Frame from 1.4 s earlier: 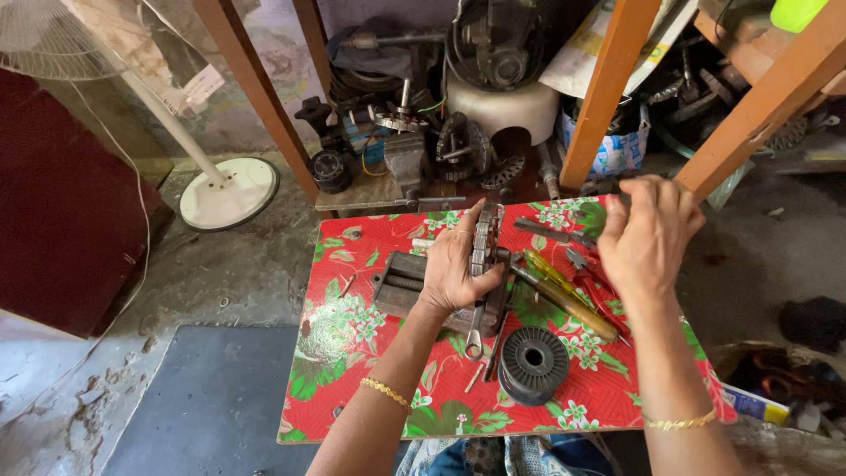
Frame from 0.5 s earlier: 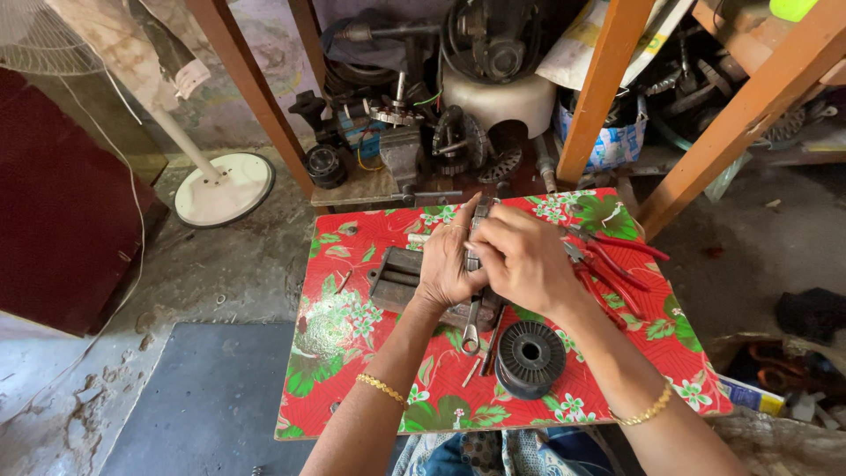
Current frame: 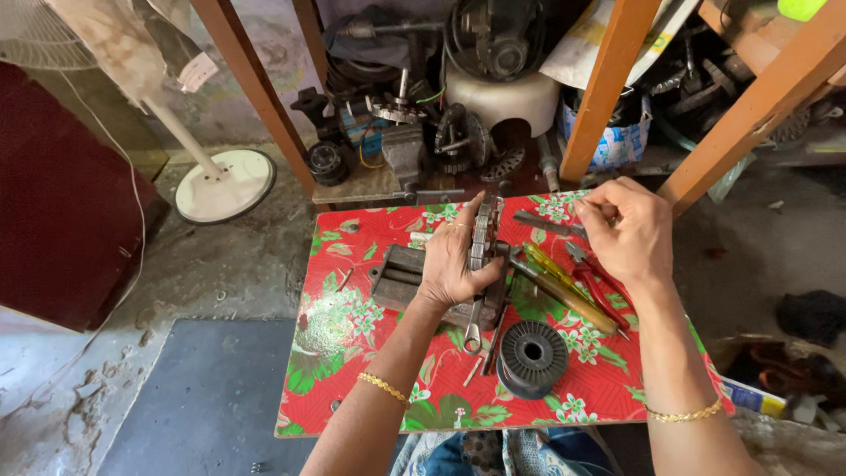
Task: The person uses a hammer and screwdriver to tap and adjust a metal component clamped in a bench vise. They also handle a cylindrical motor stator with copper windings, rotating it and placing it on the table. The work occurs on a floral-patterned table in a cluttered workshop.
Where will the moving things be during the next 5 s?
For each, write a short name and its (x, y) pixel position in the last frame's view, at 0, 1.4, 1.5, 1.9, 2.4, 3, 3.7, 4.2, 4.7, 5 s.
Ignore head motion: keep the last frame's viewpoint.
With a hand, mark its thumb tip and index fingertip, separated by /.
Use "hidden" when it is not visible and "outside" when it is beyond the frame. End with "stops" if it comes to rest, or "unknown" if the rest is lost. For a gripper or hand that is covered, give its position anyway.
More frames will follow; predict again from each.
round slotted metal motor stator: (485, 235) (485, 236) (485, 235) (486, 236) (483, 233) (482, 235) (487, 236) (478, 255) (482, 233) (488, 234)
left hand: (499, 263)/(477, 191) (500, 265)/(479, 192) (500, 265)/(480, 192) (499, 262)/(481, 192) (497, 262)/(477, 193) (500, 265)/(479, 191) (504, 262)/(480, 190) (505, 249)/(493, 205) (500, 266)/(480, 193) (501, 266)/(481, 194)
right hand: (577, 202)/(583, 202) (544, 182)/(552, 185) (565, 192)/(571, 193) (503, 244)/(505, 236) (489, 247)/(503, 248) (547, 222)/(557, 227) (506, 245)/(510, 241) (468, 237)/(479, 231) (572, 223)/(573, 221) (571, 242)/(572, 241)

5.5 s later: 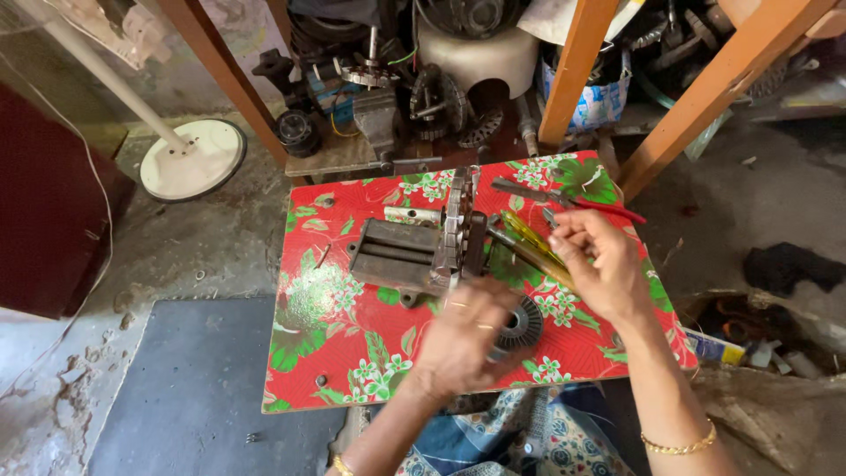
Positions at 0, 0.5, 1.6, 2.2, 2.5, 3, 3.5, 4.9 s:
black spool of copper wire: (516, 328) (522, 322) (484, 277) (424, 277) (422, 276) (476, 291) (498, 318) (477, 246)
left hand: (529, 354)/(519, 291) (518, 345)/(544, 293) (454, 276)/(436, 259) (409, 288)/(394, 278) (434, 288)/(386, 276) (504, 312)/(437, 285) (497, 272)/(488, 231) (489, 262)/(446, 231)
right hand: (557, 240)/(561, 218) (621, 225)/(672, 187) (518, 309)/(502, 288) (549, 282)/(552, 287) (548, 291)/(557, 293) (472, 306)/(475, 291) (493, 317)/(476, 299) (509, 317)/(507, 314)

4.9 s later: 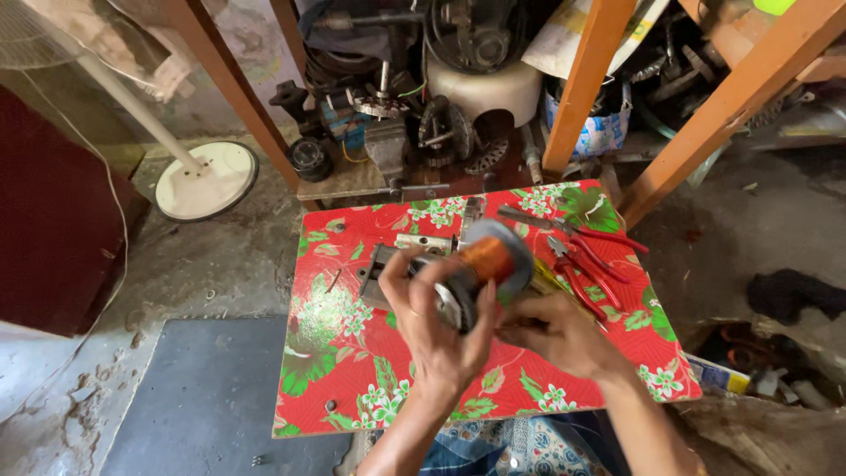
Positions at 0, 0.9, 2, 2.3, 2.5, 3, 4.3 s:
black spool of copper wire: (476, 271) (495, 325) (498, 318) (473, 306) (506, 347) (527, 385) (521, 357)
left hand: (488, 285)/(446, 257) (474, 338)/(449, 271) (479, 322)/(452, 259) (482, 327)/(478, 281) (476, 350)/(472, 276) (515, 398)/(519, 325) (517, 360)/(505, 288)
right hand: (509, 335)/(507, 333) (504, 291)/(499, 298) (502, 287)/(504, 279) (534, 313)/(541, 312) (487, 281)/(494, 287) (513, 282)/(517, 286) (532, 277)/(537, 280)

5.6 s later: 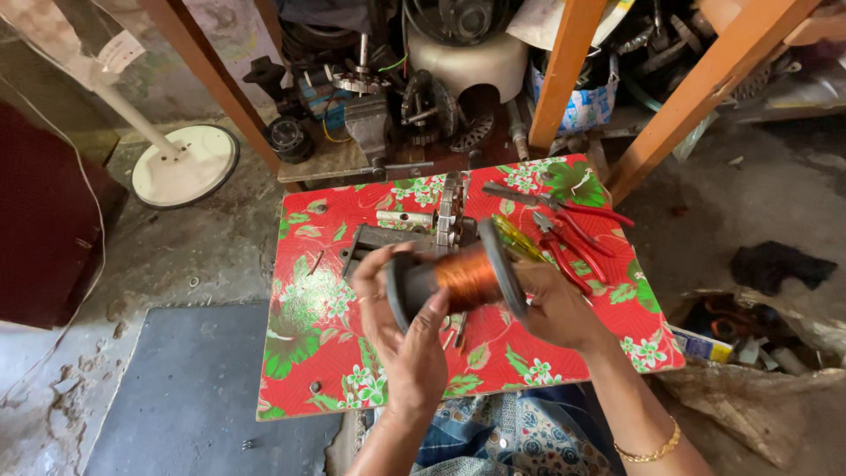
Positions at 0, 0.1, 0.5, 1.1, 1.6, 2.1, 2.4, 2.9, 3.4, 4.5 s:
black spool of copper wire: (456, 280) (450, 275) (492, 339) (500, 338) (516, 335) (500, 344) stops
round slotted metal motor stator: (449, 216) (449, 216) (449, 216) (449, 216) (449, 216) (449, 216) (445, 234) (451, 241) (441, 243) (439, 237)
left hand: (445, 294)/(392, 252) (449, 289)/(373, 260) (503, 344)/(490, 284) (533, 354)/(473, 307) (501, 334)/(493, 330) (425, 149)/(425, 151) (461, 172)/(461, 173) (458, 181)/(470, 179) (419, 187)/(418, 171) (451, 253)/(433, 242)
right hand: (489, 308)/(495, 297) (497, 318)/(502, 309) (515, 332)/(515, 312) (518, 306)/(507, 302) (500, 290)/(504, 283) (497, 231)/(502, 211) (498, 253)/(498, 234) (495, 250)/(493, 239) (497, 256)/(497, 239) (486, 229)/(489, 220)

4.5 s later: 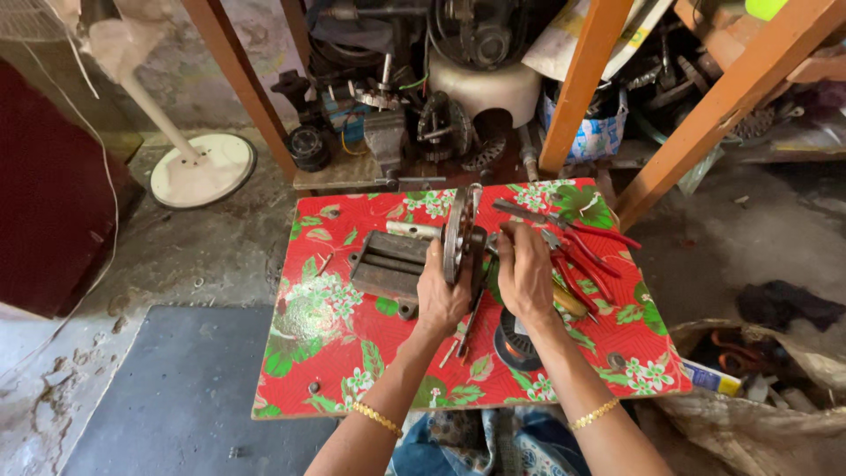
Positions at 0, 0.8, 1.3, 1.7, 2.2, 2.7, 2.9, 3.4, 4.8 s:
black spool of copper wire: (517, 344) (517, 344) (517, 344) (517, 344) (490, 325) (539, 300) (550, 290) stops
round slotted metal motor stator: (459, 235) (458, 238) (458, 230) (458, 237) (458, 237) (460, 237) (459, 239) (461, 231) (455, 253)
right hand: (502, 235)/(505, 228) (458, 257)/(464, 255) (445, 245)/(456, 247) (548, 224)/(554, 229) (474, 337)/(497, 283) (522, 315)/(548, 246) (495, 259)/(501, 232) (451, 245)/(459, 247) (449, 228)/(454, 229)

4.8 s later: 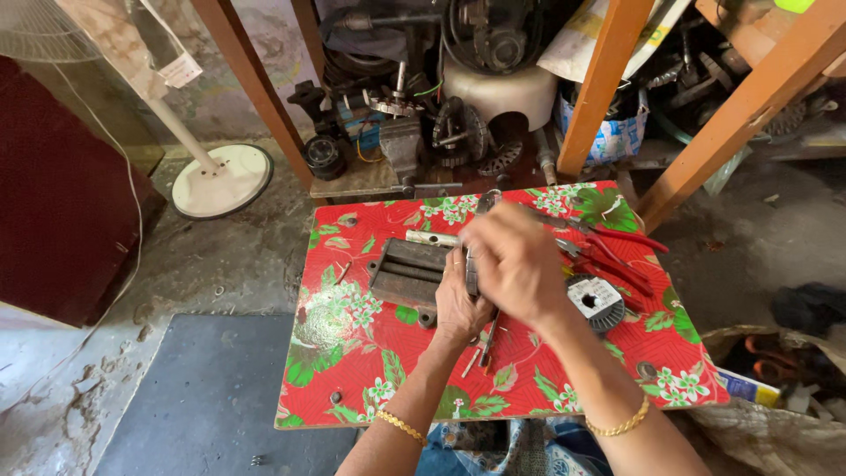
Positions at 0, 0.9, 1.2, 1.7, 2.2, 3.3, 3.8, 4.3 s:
round slotted metal motor stator: (473, 258) (478, 243) stops
right hand: (470, 233)/(475, 235) (501, 253)/(499, 238) (476, 269)/(478, 267) (564, 226)/(566, 222) (494, 255)/(493, 237) (524, 233)/(527, 212) (481, 271)/(485, 270) (565, 203)/(570, 209)

